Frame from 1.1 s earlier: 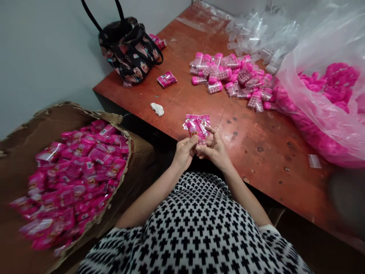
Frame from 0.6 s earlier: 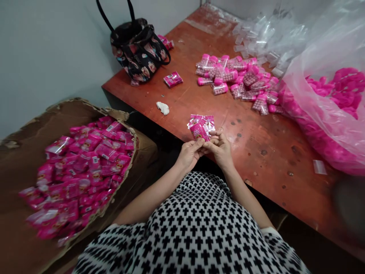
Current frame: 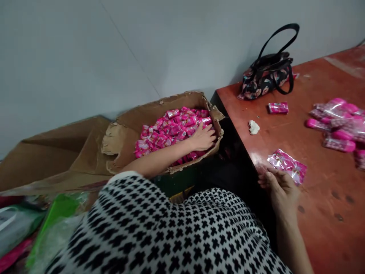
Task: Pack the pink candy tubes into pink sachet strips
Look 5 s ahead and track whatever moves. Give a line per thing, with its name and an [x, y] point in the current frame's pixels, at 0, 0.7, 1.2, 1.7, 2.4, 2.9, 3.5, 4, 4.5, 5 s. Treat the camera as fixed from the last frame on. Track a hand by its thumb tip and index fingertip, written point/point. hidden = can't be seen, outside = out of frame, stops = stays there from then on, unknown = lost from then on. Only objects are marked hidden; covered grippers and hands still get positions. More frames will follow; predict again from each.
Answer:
pink-capped candy tube: [339, 144] [339, 144] [339, 144] [339, 144] [339, 144] [339, 144] [339, 144] [339, 140] [345, 162] [302, 180]
pink printed sachet sleeve: hidden hidden hidden hidden hidden hidden [303, 161] [293, 161] [285, 151] [297, 158]
left hand: [212, 143]/[212, 139] [156, 143]/[151, 135] [181, 139]/[181, 135] unknown
right hand: [268, 174]/[269, 171] [250, 168]/[253, 167] [250, 169]/[252, 168] [258, 175]/[255, 176] [285, 195]/[278, 194] [304, 196]/[297, 196] [310, 166]/[315, 162] [345, 134]/[359, 146] [348, 164]/[343, 163] [312, 189]/[311, 183]

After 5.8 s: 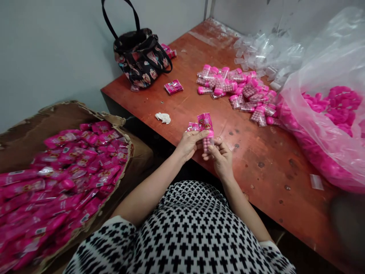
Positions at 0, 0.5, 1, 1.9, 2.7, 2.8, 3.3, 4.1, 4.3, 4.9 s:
pink printed sachet sleeve: [205, 124] [206, 127] [207, 134] hidden hidden hidden hidden hidden hidden hidden
pink-capped candy tube: [258, 117] [258, 117] [258, 117] [258, 117] [258, 117] [258, 117] [258, 114] [205, 144] stops
pink printed sachet sleeve: hidden hidden hidden hidden [204, 130] [206, 131] [201, 134] [193, 131] [194, 130] [200, 125]
left hand: [210, 132]/[208, 136] [211, 134]/[209, 140] [212, 141]/[209, 147] unknown
right hand: [210, 146]/[211, 141] [209, 147]/[213, 143] [209, 148]/[213, 145] [201, 145]/[204, 147] [206, 135]/[209, 127] [210, 135]/[211, 129] [257, 113]/[264, 115] [203, 148]/[206, 149] stops

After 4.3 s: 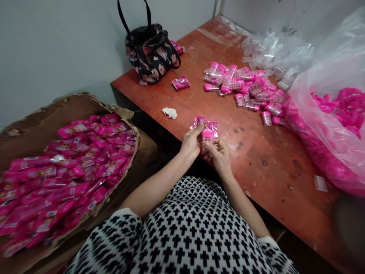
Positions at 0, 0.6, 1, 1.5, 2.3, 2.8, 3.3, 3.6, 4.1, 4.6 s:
pink-capped candy tube: [208, 140] [210, 139] [210, 139] [211, 140] [212, 144] [218, 144] [211, 143] [210, 141] stops
pink printed sachet sleeve: [201, 125] [207, 120] [205, 121] [206, 122] [194, 124] [196, 126] [201, 127] [207, 122] [207, 126] [209, 127]
left hand: [204, 121]/[203, 127] [212, 127]/[207, 135] [212, 127]/[210, 133] [211, 130]/[208, 136] [197, 122]/[195, 125] [197, 122]/[197, 126] [202, 124]/[201, 128] [208, 125]/[207, 129] [214, 133]/[211, 138] [214, 134]/[210, 139]
right hand: [208, 142]/[210, 144] [209, 141]/[212, 142] [209, 141]/[211, 142] [207, 142]/[211, 143] [213, 146]/[213, 149] [217, 149]/[217, 146] [211, 144]/[209, 144] [209, 143]/[208, 144] [211, 142]/[210, 143] [212, 141]/[210, 142]

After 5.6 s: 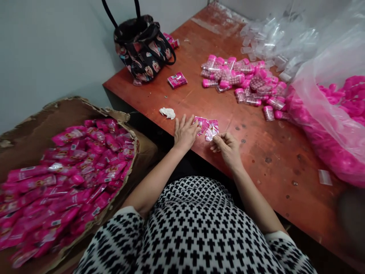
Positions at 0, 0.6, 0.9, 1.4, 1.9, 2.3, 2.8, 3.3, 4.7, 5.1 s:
pink-capped candy tube: [269, 113] [269, 113] [268, 110] [242, 130] [214, 141] [215, 141] [215, 141] [213, 141] [204, 140] [208, 137]
pink printed sachet sleeve: hidden [210, 125] [211, 130] [202, 129] [204, 127] [211, 123] [214, 124] [214, 127] [204, 125] [207, 123]
left hand: [201, 129]/[200, 122] [213, 130]/[210, 130] [216, 133]/[211, 135] [202, 123]/[201, 126] [209, 124]/[206, 127] [218, 129]/[213, 133] [222, 132]/[216, 138] [217, 136]/[214, 142] [205, 132]/[206, 136] [201, 125]/[206, 133]
right hand: [214, 136]/[216, 140] [213, 129]/[215, 122] [259, 111]/[259, 111] [243, 127]/[240, 134] [214, 145]/[212, 147] [214, 144]/[212, 143] [218, 140]/[214, 143] [215, 142]/[211, 146] [218, 130]/[218, 126] [210, 143]/[211, 141]

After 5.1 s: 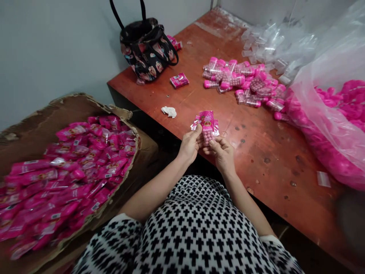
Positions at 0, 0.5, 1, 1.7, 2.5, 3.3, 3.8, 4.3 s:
pink printed sachet sleeve: [207, 122] [204, 127] [107, 123] hidden hidden hidden hidden hidden
pink-capped candy tube: [281, 116] [281, 116] [281, 116] [281, 116] [281, 114] [216, 143] [216, 142] [215, 140]
left hand: [202, 123]/[206, 131] [206, 130]/[207, 135] [116, 126]/[138, 121] [200, 128]/[203, 126] [212, 131]/[208, 132] [205, 123]/[204, 126] [205, 123]/[203, 126] [214, 127]/[211, 128]
right hand: [210, 140]/[211, 139] [209, 141]/[211, 139] [211, 133]/[214, 137] [208, 126]/[212, 124] [283, 115]/[280, 114] [214, 148]/[214, 145] [216, 145]/[216, 141] [214, 143]/[214, 140]

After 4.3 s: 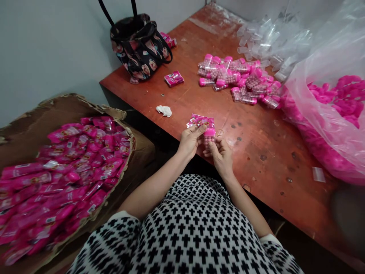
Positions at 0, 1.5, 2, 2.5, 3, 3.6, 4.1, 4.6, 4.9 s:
pink-capped candy tube: [209, 139] [216, 137] [205, 140] [198, 140] hidden hidden hidden hidden hidden
pink printed sachet sleeve: [204, 123] [205, 122] [200, 126] [199, 129] [144, 129] hidden hidden hidden hidden
left hand: [208, 126]/[206, 126] [210, 130]/[209, 135] [205, 134]/[204, 138] [205, 134]/[204, 140] [145, 134]/[157, 134] [170, 111]/[171, 106] [195, 127]/[198, 124] unknown
right hand: [209, 142]/[210, 139] [211, 140]/[213, 139] [207, 142]/[210, 140] [205, 143]/[207, 140] [192, 143]/[196, 141] [207, 141]/[208, 145] [209, 137]/[209, 140] [205, 122]/[208, 115] [245, 106]/[246, 103]

